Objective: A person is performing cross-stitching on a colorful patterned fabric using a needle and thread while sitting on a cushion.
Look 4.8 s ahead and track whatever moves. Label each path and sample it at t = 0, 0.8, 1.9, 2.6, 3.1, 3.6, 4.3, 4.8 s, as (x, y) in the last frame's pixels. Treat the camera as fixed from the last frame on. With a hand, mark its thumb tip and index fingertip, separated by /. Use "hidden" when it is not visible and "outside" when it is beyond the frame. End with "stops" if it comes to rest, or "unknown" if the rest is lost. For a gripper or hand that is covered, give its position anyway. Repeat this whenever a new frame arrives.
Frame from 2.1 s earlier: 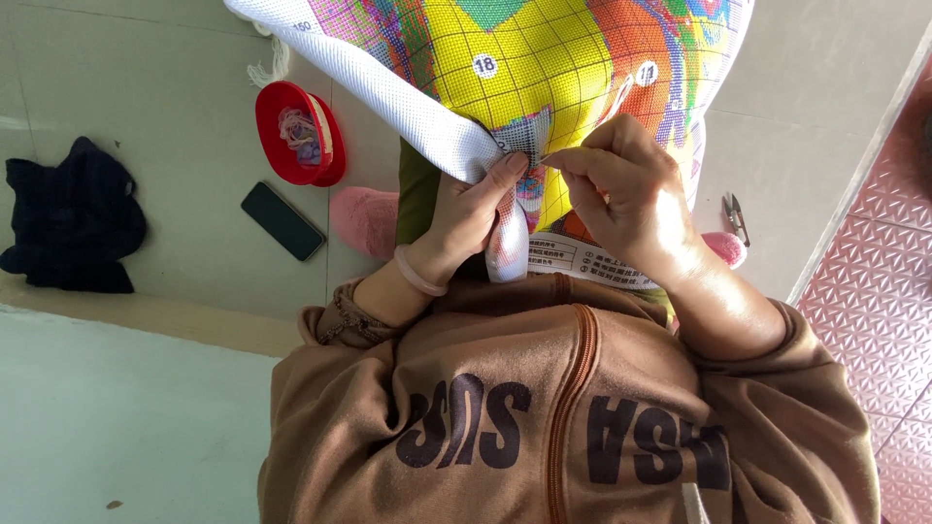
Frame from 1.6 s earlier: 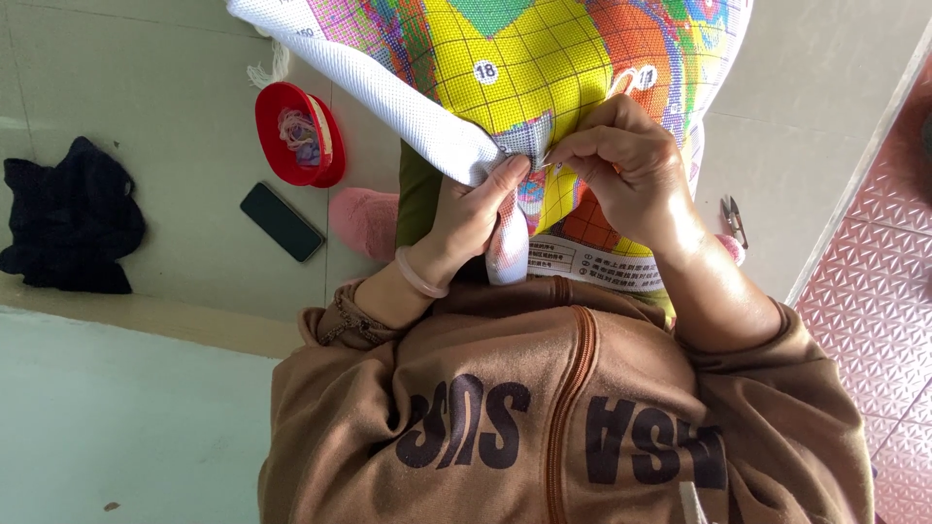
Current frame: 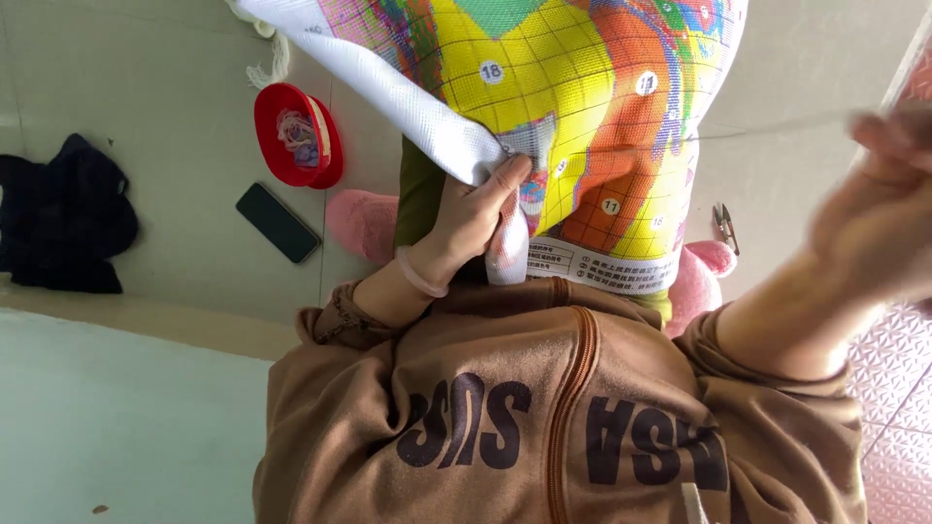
needle with pale thread: (848, 128) (541, 171) (546, 170) (536, 172) (536, 168) (539, 169) stops
right hand: (896, 134)/(861, 132) (576, 170)/(559, 171) (568, 155)/(560, 161) (556, 156)/(550, 157) (560, 194)/(559, 190) (864, 386)/(832, 378) (579, 171)/(564, 168) (576, 159)/(562, 160)

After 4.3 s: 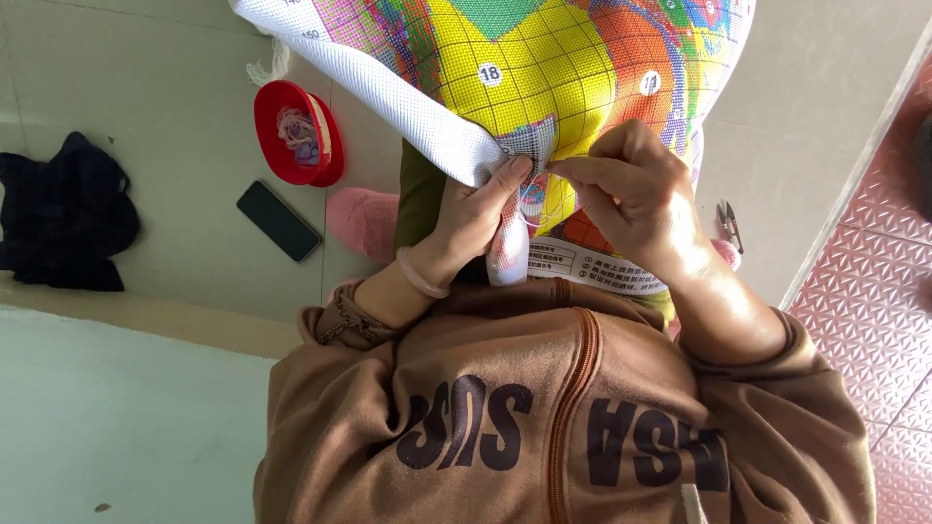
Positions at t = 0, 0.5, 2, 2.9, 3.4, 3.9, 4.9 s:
left hand: (533, 157)/(538, 138) (535, 160)/(541, 144) (533, 165)/(537, 142) (520, 162)/(536, 167) (527, 168)/(532, 150) (530, 159)/(539, 139) (531, 161)/(533, 136)
right hand: (579, 171)/(565, 168) (576, 159)/(562, 160) (570, 153)/(560, 161) (543, 164)/(527, 159) (581, 170)/(555, 183) (831, 486)/(803, 443) (579, 173)/(565, 172)

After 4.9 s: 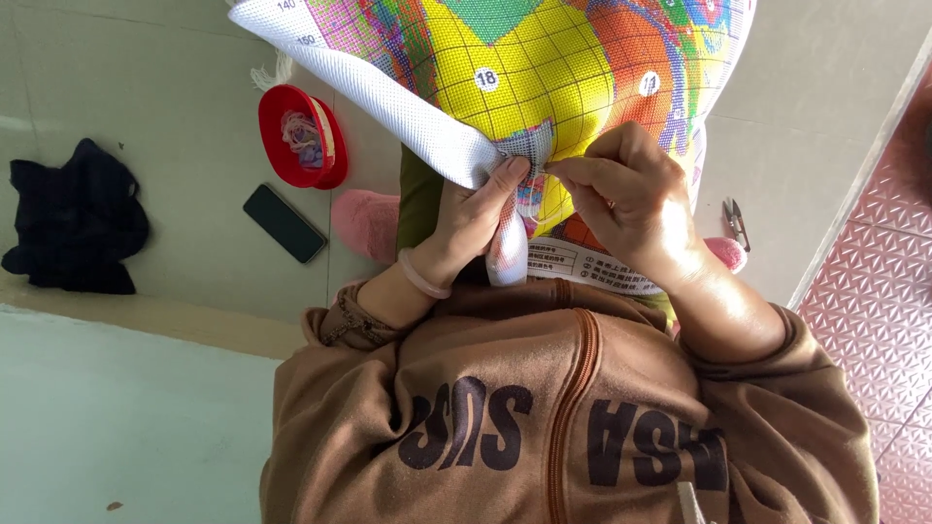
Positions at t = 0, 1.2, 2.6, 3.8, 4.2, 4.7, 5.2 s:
left hand: (528, 160)/(530, 135) (530, 165)/(527, 138) (536, 159)/(530, 132) (527, 174)/(526, 159) (532, 174)/(530, 159) (533, 167)/(530, 148) (531, 175)/(530, 160)
right hand: (575, 172)/(561, 171) (742, 441)/(773, 428) unknown

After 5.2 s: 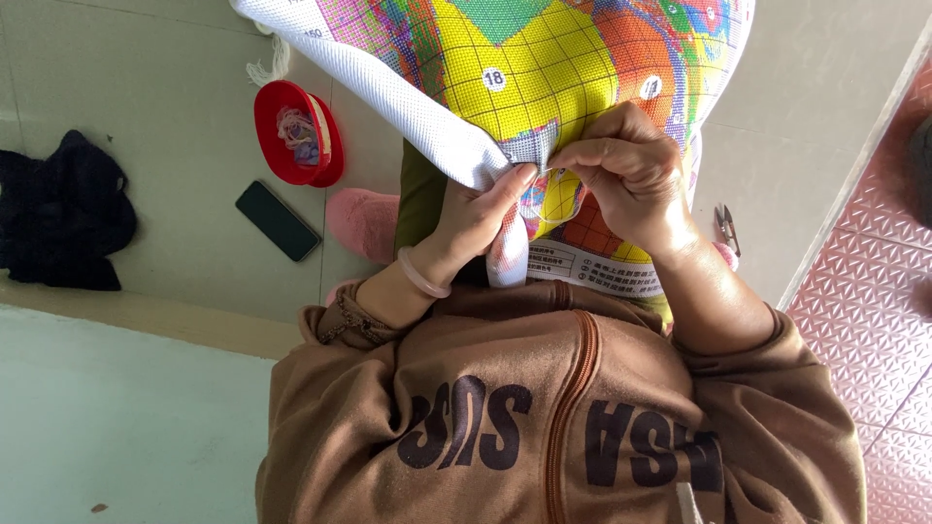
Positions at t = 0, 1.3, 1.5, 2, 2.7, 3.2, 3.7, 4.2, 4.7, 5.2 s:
needle with pale thread: (543, 169) (566, 167) (570, 167) (631, 232) (741, 350) (622, 220) (571, 141) (569, 161) (552, 169) (551, 168)
left hand: (532, 175)/(532, 160) (508, 180)/(510, 164) (500, 162)/(498, 135) (506, 152)/(501, 207) (520, 161)/(522, 135) (515, 170)/(505, 176) (517, 175)/(517, 146) (527, 162)/(528, 125) (525, 162)/(527, 137) (537, 158)/(545, 148)
right hand: (570, 149)/(561, 161) (519, 163)/(518, 164) (617, 151)/(602, 158) (517, 236)/(499, 235) (760, 448)/(768, 420) (651, 218)/(640, 234) (588, 148)/(570, 140) (601, 158)/(582, 159) (595, 170)/(567, 166) (588, 163)/(579, 175)

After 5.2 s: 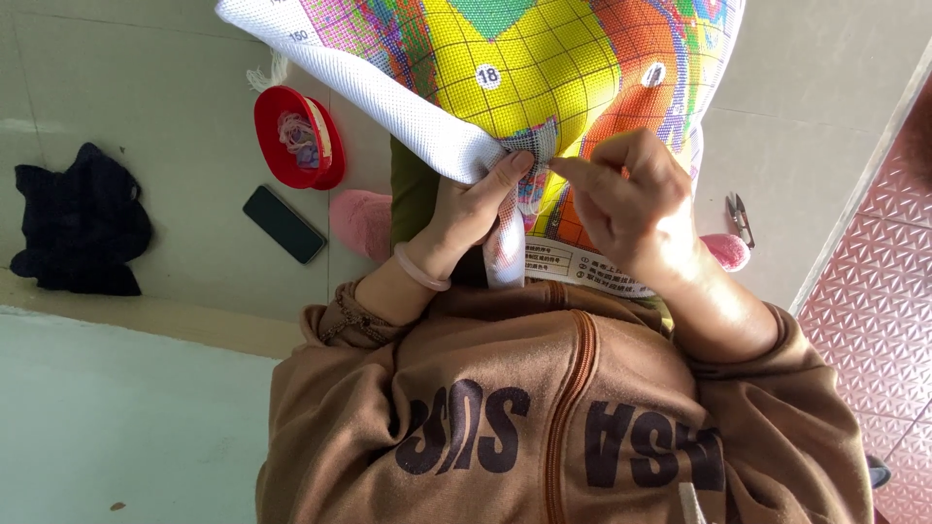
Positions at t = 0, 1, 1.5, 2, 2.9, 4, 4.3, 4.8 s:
left hand: (534, 154)/(542, 144) (534, 162)/(540, 147) (536, 154)/(545, 142) (528, 156)/(521, 149) (525, 161)/(535, 140) (524, 167)/(535, 152) (526, 163)/(536, 149) (532, 161)/(543, 147)
right hand: (583, 158)/(574, 171) (567, 148)/(557, 157) (558, 156)/(555, 153) (562, 209)/(557, 212) (583, 160)/(574, 159) (569, 144)/(559, 150) stops

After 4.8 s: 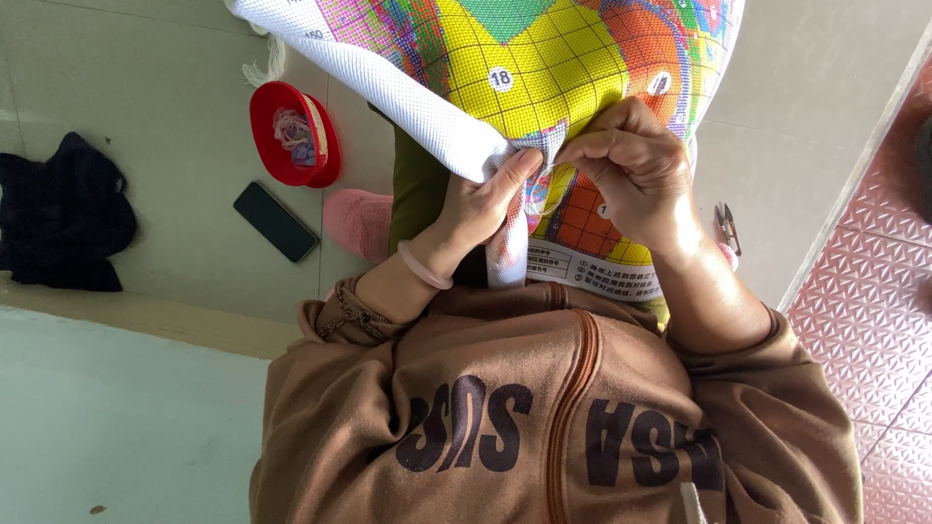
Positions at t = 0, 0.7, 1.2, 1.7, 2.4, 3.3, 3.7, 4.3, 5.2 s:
needle with pale thread: (550, 164) (534, 167) (625, 250) (625, 314) (549, 166) (551, 165) (539, 167) (543, 166) (549, 164)
left hand: (533, 166)/(544, 153) (534, 162)/(547, 156) (534, 159)/(496, 190) (531, 155)/(515, 165) (524, 168)/(536, 160) (514, 175)/(528, 161) (534, 159)/(548, 149) (536, 155)/(499, 190) (515, 173)/(527, 161)
right hand: (570, 149)/(564, 155) (555, 168)/(540, 166) (638, 216)/(634, 204) (671, 295)/(669, 318) (585, 170)/(566, 166) (571, 151)/(567, 156) (557, 169)/(549, 165) (759, 408)/(760, 408) (583, 167)/(567, 163)

